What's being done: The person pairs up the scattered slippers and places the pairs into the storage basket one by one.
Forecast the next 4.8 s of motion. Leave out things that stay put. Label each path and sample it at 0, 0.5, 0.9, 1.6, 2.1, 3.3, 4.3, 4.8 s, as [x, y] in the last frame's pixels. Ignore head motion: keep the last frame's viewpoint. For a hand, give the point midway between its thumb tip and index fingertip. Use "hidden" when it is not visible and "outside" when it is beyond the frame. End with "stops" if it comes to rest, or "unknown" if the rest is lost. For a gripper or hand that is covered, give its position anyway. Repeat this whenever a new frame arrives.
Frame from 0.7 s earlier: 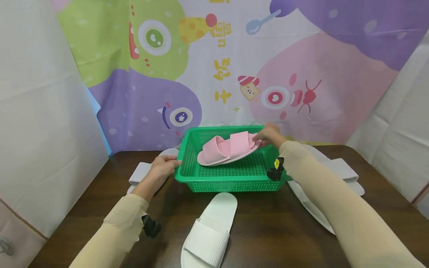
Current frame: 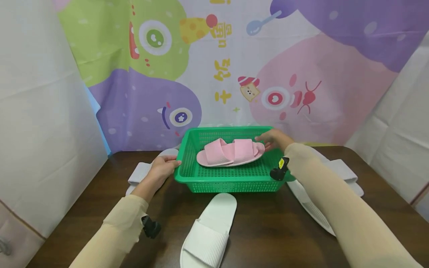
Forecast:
white ribbed slipper: [310, 206] [310, 206] [310, 206] [310, 206] [310, 206] [310, 206] [326, 207] [333, 213]
left hand: [180, 159] [179, 158] [177, 158] [178, 170] [182, 180] [198, 218] [208, 224] [203, 227]
right hand: [254, 140] [253, 137] [253, 140] [272, 141] [289, 151] [321, 192] [323, 199] [324, 205]

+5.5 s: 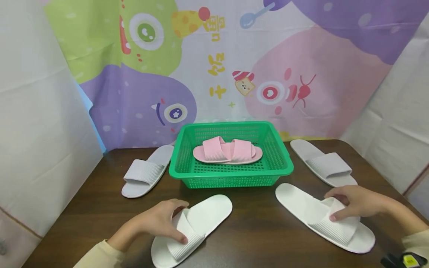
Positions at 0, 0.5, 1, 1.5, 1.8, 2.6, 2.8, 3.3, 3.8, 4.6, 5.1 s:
white ribbed slipper: [194, 226] [192, 219] [188, 214] [188, 214] [189, 215] [189, 212] stops
white ribbed slipper: [322, 216] [309, 218] [294, 214] [293, 214] [290, 213] [283, 209] stops
left hand: [188, 217] [184, 209] [181, 205] [180, 207] [180, 207] [179, 203] [178, 203] [177, 206] stops
right hand: [320, 205] [307, 203] [293, 199] [296, 202] [294, 204] [289, 200] [288, 200] [289, 202] stops

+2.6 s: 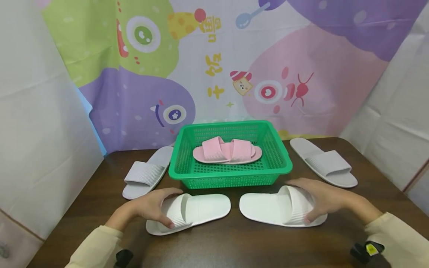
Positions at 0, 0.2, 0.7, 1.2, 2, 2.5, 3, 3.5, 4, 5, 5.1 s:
white ribbed slipper: [283, 208] [283, 207] [283, 207] [283, 207] [282, 208] [282, 209] [282, 208] [286, 207] [287, 206] [287, 200] [286, 200]
left hand: [179, 204] [178, 204] [177, 207] [175, 207] [176, 206] [176, 207] [177, 207] [176, 206] [171, 208] [167, 206] [167, 205]

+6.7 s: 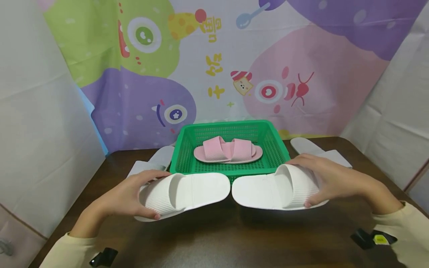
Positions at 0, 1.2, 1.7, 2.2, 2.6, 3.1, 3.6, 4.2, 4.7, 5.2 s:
white ribbed slipper: [183, 194] [184, 183] [189, 175] [187, 173] [186, 171] [188, 171] [192, 170] [195, 169] [197, 170] [199, 170]
white ribbed slipper: [280, 189] [278, 175] [273, 168] [269, 166] [265, 164] [260, 163] [257, 163] [254, 164] [251, 165] [250, 164]
left hand: [166, 192] [166, 181] [171, 175] [169, 172] [168, 172] [170, 172] [174, 171] [177, 170] stops
right hand: [287, 183] [285, 168] [280, 162] [275, 160] [272, 158] [268, 157] [265, 158] [262, 158] [257, 159] [255, 159]

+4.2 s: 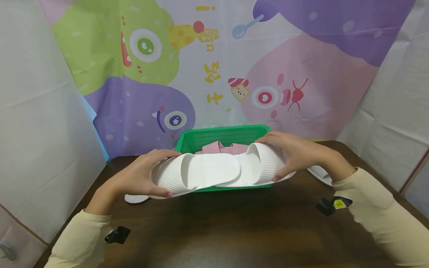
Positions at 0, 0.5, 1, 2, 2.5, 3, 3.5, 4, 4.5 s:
white ribbed slipper: [194, 172] [195, 173] [198, 173] [200, 171] [201, 168] [202, 168] [203, 167] stops
white ribbed slipper: [251, 166] [248, 167] [247, 167] [244, 165] [244, 163] [243, 162] [243, 162] [242, 163] [239, 165]
left hand: [177, 173] [177, 173] [180, 173] [182, 171] [184, 169] [185, 168] [186, 168] stops
right hand: [259, 161] [254, 162] [252, 162] [246, 162] [245, 160] [244, 160] [243, 159] [240, 161] [238, 163]

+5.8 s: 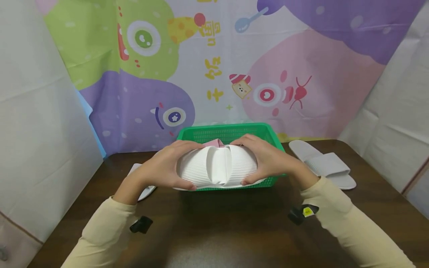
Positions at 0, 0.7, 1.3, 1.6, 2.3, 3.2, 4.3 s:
white ribbed slipper: [214, 166] [218, 165] [217, 164] [216, 164] [216, 167] [209, 155] [210, 152]
white ribbed slipper: [233, 165] [236, 165] [239, 164] [238, 164] [238, 166] [231, 151] [231, 148]
left hand: [200, 166] [198, 162] [181, 158] [180, 161] [183, 164] [173, 156] [174, 152]
right hand: [233, 162] [235, 162] [238, 161] [237, 161] [237, 163] [252, 141] [248, 142]

